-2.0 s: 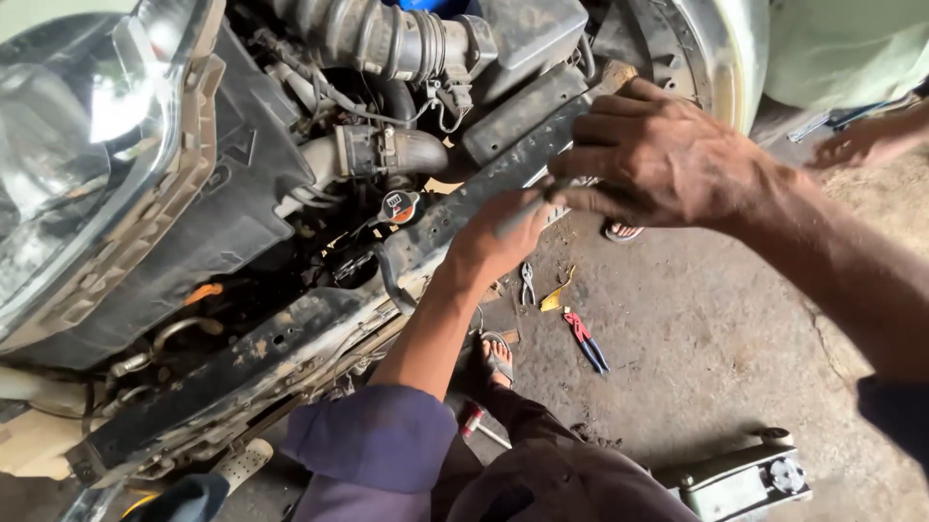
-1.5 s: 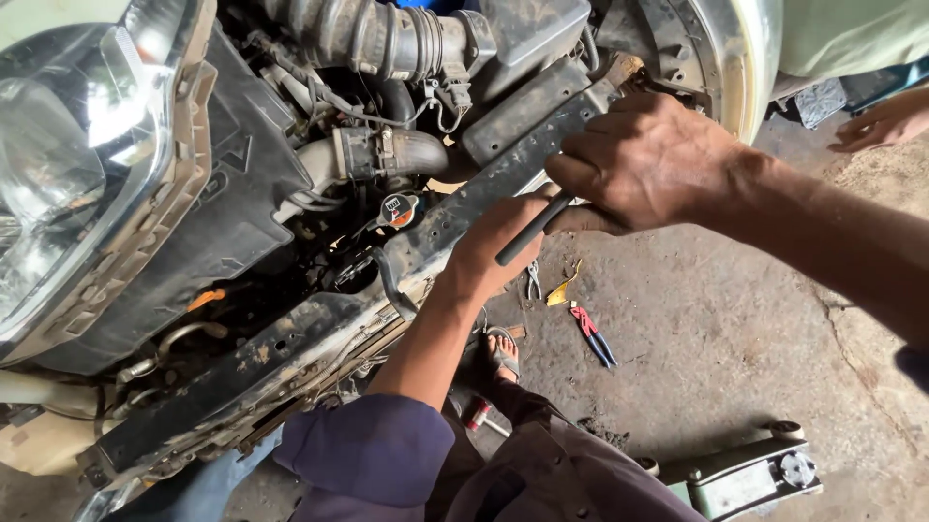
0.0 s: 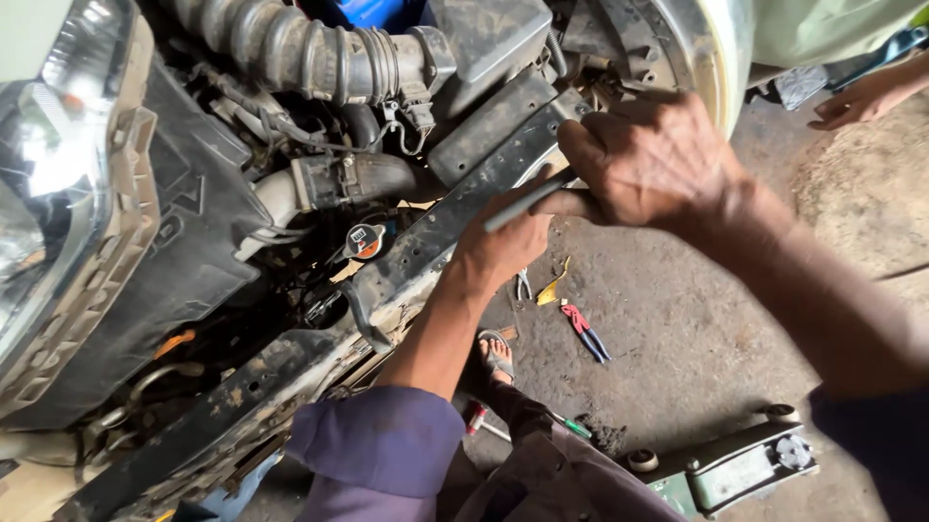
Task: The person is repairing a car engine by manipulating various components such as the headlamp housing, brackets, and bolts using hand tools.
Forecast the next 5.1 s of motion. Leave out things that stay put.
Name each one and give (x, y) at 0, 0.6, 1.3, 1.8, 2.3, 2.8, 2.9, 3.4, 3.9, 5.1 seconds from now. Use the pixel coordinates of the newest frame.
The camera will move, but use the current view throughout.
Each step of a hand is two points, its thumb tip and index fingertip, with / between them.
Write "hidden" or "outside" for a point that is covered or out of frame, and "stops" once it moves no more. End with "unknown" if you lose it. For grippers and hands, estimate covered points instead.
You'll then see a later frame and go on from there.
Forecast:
T-handle socket wrench: (555, 184) (597, 140) (594, 138) (628, 108) (489, 222) (266, 406) (191, 474) outside (207, 518) outside
left hand: (540, 226)/(527, 217) (594, 167)/(595, 151) (602, 163)/(599, 154) (620, 159)/(612, 162) (628, 163)/(630, 150) (273, 473)/(265, 447) (225, 505)/(202, 483) (220, 486)/(203, 478) (220, 466)/(231, 453) (178, 508)/(181, 499)
right hand: (545, 215)/(599, 156) (614, 150)/(612, 101) (610, 145)/(629, 93) (633, 112)/(687, 109) (648, 72)/(699, 82) (223, 445)/(202, 422) outside/(107, 507) outside outside outside

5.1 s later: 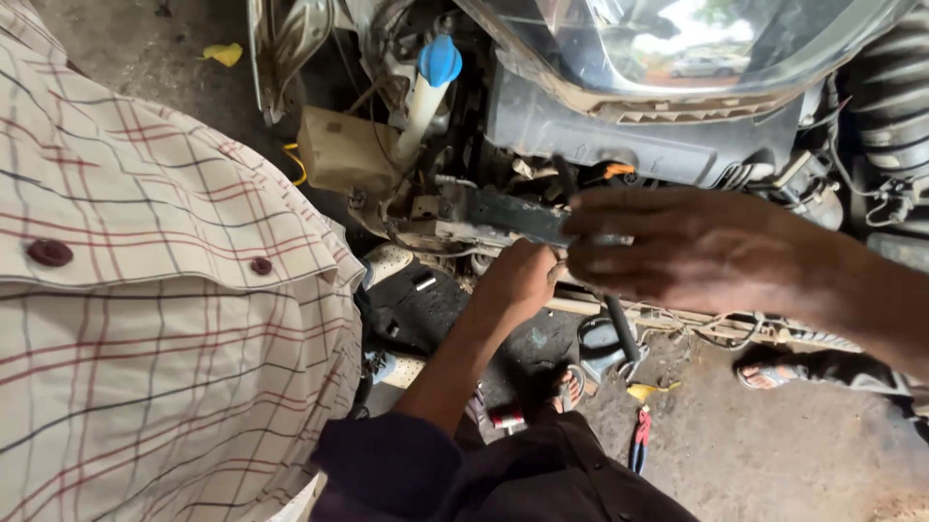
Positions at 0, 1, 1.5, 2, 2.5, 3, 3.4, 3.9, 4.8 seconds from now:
T-handle socket wrench: (589, 258) (598, 264) (632, 346) (619, 349) (560, 284) (590, 269) (628, 236) (589, 272) (638, 228)
left hand: (563, 272)/(559, 268) (521, 269)/(534, 251) (513, 262)/(533, 234) (516, 259)/(530, 235) (547, 278)/(569, 234) (570, 277)/(567, 247) (537, 278)/(528, 264) (543, 277)/(533, 268) (598, 256)/(594, 237)
right hand: (659, 264)/(574, 263) (653, 283)/(630, 252) (703, 375)/(658, 323) (665, 348)/(615, 308) (630, 279)/(590, 244) (645, 279)/(594, 246) (638, 199)/(632, 197) (620, 266)/(584, 240) (644, 261)/(689, 257)

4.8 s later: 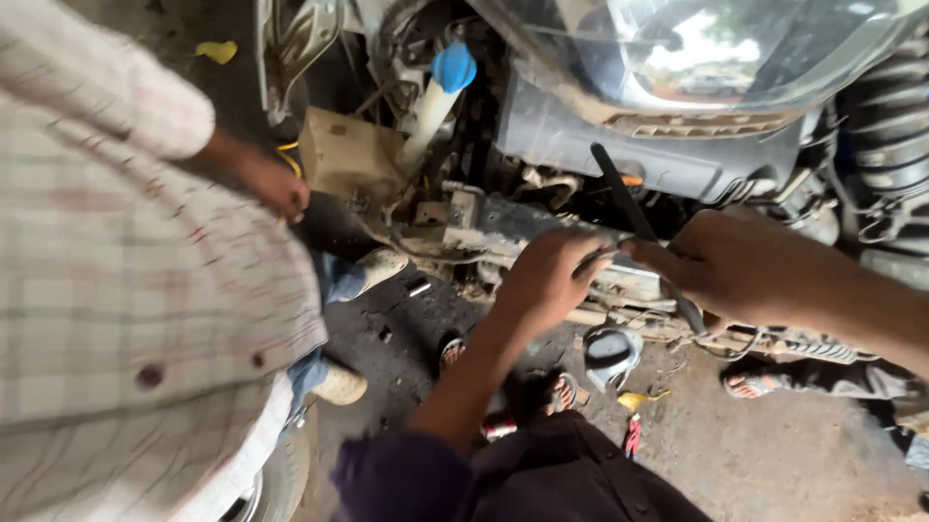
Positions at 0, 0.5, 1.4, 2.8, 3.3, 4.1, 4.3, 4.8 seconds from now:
T-handle socket wrench: (639, 232) (640, 252) (637, 262) (640, 264) (615, 241) (625, 257) (644, 258) (623, 250)
left hand: (598, 260)/(593, 241) (599, 268)/(602, 263) (607, 272)/(611, 268) (600, 273)/(603, 268) (594, 272)/(594, 263) (589, 272)/(594, 264) (590, 273)/(592, 264) (583, 269)/(593, 255)
right hand: (645, 265)/(689, 260) (663, 218)/(680, 243) (641, 225)/(678, 277) (646, 246)/(690, 288) (630, 270)/(677, 268) (639, 238)/(669, 242) (658, 235)/(692, 272) (651, 241)/(723, 275)

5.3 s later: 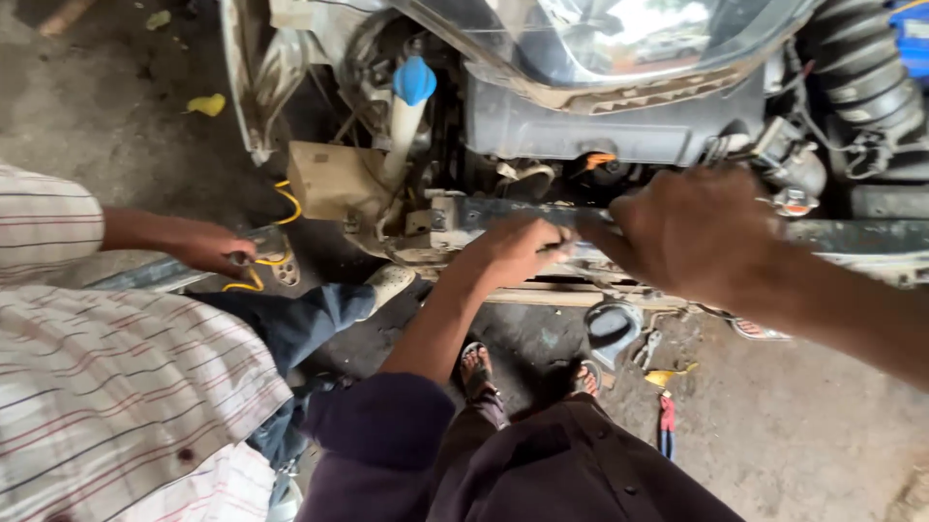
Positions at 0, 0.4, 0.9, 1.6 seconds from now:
right hand: (592, 224)/(650, 252) (595, 219)/(635, 256) (612, 204)/(663, 242) (616, 203)/(647, 237)

